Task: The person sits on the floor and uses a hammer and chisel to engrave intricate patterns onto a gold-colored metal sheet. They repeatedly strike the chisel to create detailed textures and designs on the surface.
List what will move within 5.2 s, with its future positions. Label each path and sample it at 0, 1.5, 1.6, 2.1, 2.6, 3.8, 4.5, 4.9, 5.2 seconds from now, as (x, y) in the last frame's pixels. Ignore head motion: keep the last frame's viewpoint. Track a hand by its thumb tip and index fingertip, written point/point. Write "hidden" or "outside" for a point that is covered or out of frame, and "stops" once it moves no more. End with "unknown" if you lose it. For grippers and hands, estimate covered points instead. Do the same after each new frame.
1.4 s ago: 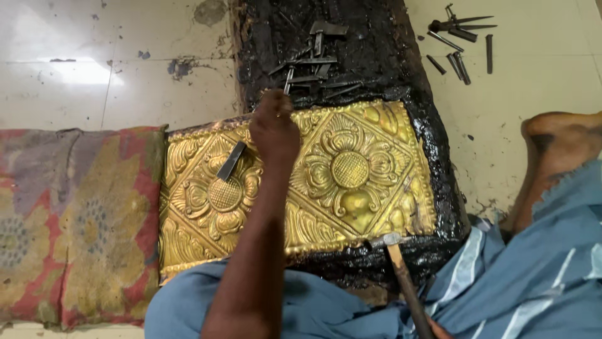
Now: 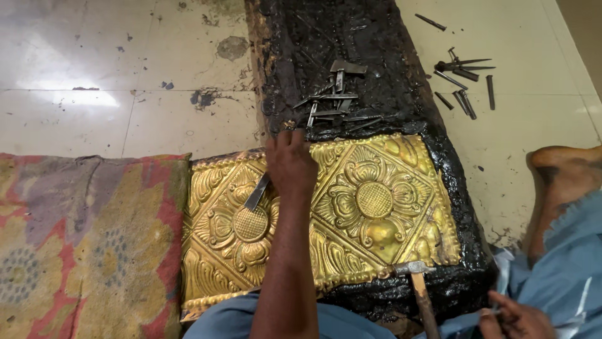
wooden-handled hammer: (424, 303) (424, 303) (424, 303) (424, 303) (424, 303) hidden outside (475, 301) (525, 265)
short steel punch chisel: hidden hidden hidden hidden hidden hidden hidden (288, 223) (375, 168)
thin dark steel chisel: (497, 313) (464, 212) (446, 181) hidden hidden hidden hidden hidden hidden
left hand: (307, 143)/(303, 136) (200, 195)/(189, 182) (185, 202)/(173, 193) (163, 245)/(138, 233) outside (307, 335)/(303, 305) (206, 295)/(202, 279) (304, 218)/(293, 199) (386, 177)/(379, 165)
right hand: (485, 309)/(493, 293) (494, 222)/(489, 225) (474, 187)/(471, 187) (454, 147)/(462, 127) (493, 302)/(495, 280) unknown

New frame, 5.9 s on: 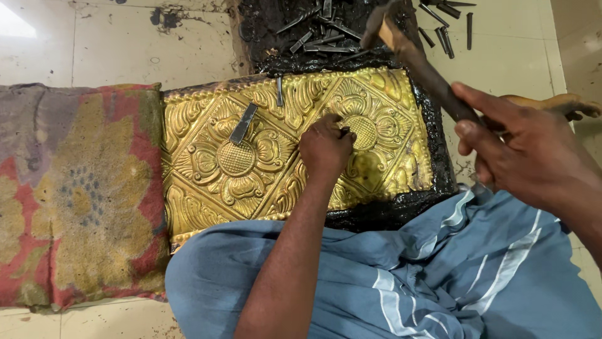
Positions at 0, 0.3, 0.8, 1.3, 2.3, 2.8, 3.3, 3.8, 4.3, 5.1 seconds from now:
wooden-handled hammer: (433, 83) (421, 57) (416, 94) (412, 126) (390, 128) (428, 63) (373, 118) (360, 103) (335, 119) (365, 150)
short steel punch chisel: (343, 132) (344, 134) (345, 133) (340, 138) (335, 137) (334, 138) (327, 139) (324, 141) (318, 149) (316, 155)
left hand: (354, 134)/(337, 118) (352, 136)/(326, 110) (352, 135)/(323, 110) (349, 136)/(319, 110) (345, 137)/(312, 111) (342, 142)/(309, 115) (336, 143)/(301, 120) (331, 141)/(295, 125) (328, 148)/(292, 137) (326, 150)/(292, 143)
right hand: (453, 137)/(446, 97) (442, 124)/(433, 100) (449, 129)/(452, 115) (454, 135)/(451, 108) (446, 116)/(439, 89) (461, 125)/(454, 100) (434, 146)/(421, 126) (425, 151)/(415, 128) (415, 161)/(381, 127) (443, 178)/(407, 145)

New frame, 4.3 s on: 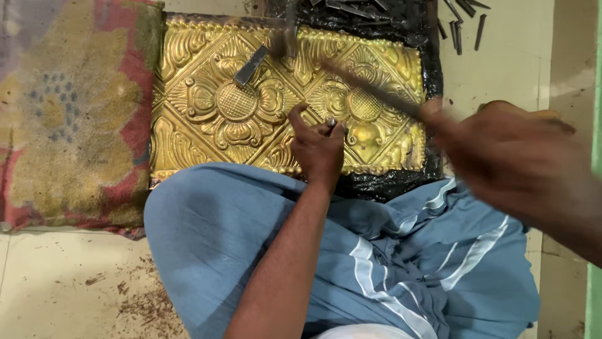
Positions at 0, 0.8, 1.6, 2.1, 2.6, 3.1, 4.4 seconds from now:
wooden-handled hammer: (372, 89) (384, 131) (529, 46) (418, 107) (479, 47) (431, 68) (491, 184)
short steel punch chisel: (330, 123) (327, 129) (354, 103) (352, 107) (350, 110) (344, 112) (315, 117)
left hand: (340, 125)/(306, 106) (338, 126)/(304, 112) (363, 106)/(343, 73) (355, 111)/(340, 68) (352, 112)/(335, 71) (348, 117)/(324, 79) (318, 111)/(310, 102)
right hand: (443, 148)/(419, 107) (455, 173)/(427, 134) (512, 107)/(514, 75) (484, 116)/(483, 104) (478, 100)/(465, 74) (471, 116)/(463, 83) (487, 239)/(513, 200)

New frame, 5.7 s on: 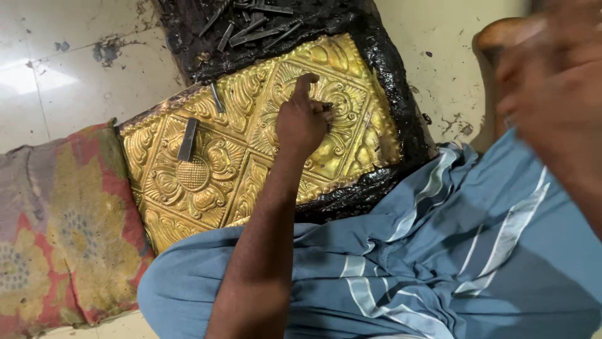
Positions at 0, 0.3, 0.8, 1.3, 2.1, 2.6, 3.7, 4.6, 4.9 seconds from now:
wooden-handled hammer: hidden hidden (396, 115) (404, 109) (417, 100) hidden (409, 150) (404, 170) (425, 159)
short steel punch chisel: (325, 105) (327, 107) (324, 104) (328, 108) (336, 110) (338, 117) (347, 121) (353, 128) (356, 131)
left hand: (328, 112)/(314, 81) (328, 116)/(314, 81) (332, 112)/(316, 75) (335, 116)/(324, 80) (337, 117)/(333, 83) (339, 123)/(339, 88) (345, 127)/(354, 93) (349, 129)/(362, 101) (352, 132)/(364, 106)
right hand: (449, 107)/(433, 73) (479, 109)/(459, 82) (455, 117)/(447, 92) (475, 117)/(469, 118) (466, 140)/(465, 123) (466, 154)/(462, 158) (435, 194)/(436, 170) (434, 207)/(437, 179) (438, 209)/(445, 183)

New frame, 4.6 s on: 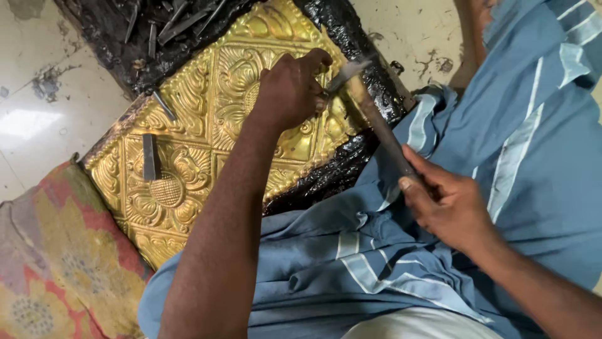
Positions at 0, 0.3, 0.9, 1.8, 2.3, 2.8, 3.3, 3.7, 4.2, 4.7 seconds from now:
wooden-handled hammer: (384, 134) (407, 114) (403, 132) (385, 166) (412, 143) (420, 13) (350, 78) (372, 75) (460, 7) (373, 68)
short steel punch chisel: (323, 95) (326, 98) (327, 104) (335, 110) (279, 69) (280, 79) (285, 78) (289, 78) (292, 82) (289, 76)
left hand: (318, 97)/(325, 61) (323, 100)/(328, 66) (323, 98)/(332, 72) (327, 106)/(333, 87) (295, 81)/(294, 59) (288, 82)/(272, 65) (295, 83)/(269, 54) (294, 83)/(276, 52) (293, 89)/(276, 58) (298, 81)/(283, 51)
right hand: (425, 170)/(425, 135) (431, 170)/(436, 137) (414, 190)/(419, 162) (403, 207)/(414, 172) (410, 198)/(422, 163) (423, 82)/(424, 51) (406, 88)/(403, 70) (414, 108)/(409, 81) (414, 77)/(413, 45) (429, 91)/(426, 72)

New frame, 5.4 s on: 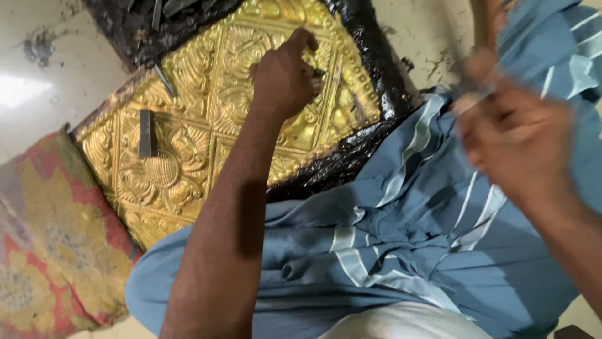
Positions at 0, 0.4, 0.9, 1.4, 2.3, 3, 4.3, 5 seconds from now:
wooden-handled hammer: (456, 52) (457, 87) (425, 108) (383, 89) (371, 43) (385, 19) (398, 166) (367, 121)
short steel punch chisel: (317, 74) (324, 81) (321, 69) (313, 66) (297, 63) (293, 63) (263, 97) (274, 95)
left hand: (318, 84)/(313, 52) (318, 89)/(319, 55) (320, 73)/(320, 39) (314, 72)/(304, 36) (304, 66)/(280, 34) (306, 68)/(280, 36) (267, 103)/(262, 82) (269, 101)/(275, 90)
right hand: (470, 110)/(470, 93) (440, 141)/(447, 105) (430, 160)/(438, 126) (421, 119)/(421, 79) (412, 86)/(405, 46) (412, 84)/(402, 42) (407, 196)/(395, 185) (388, 180)/(395, 137)

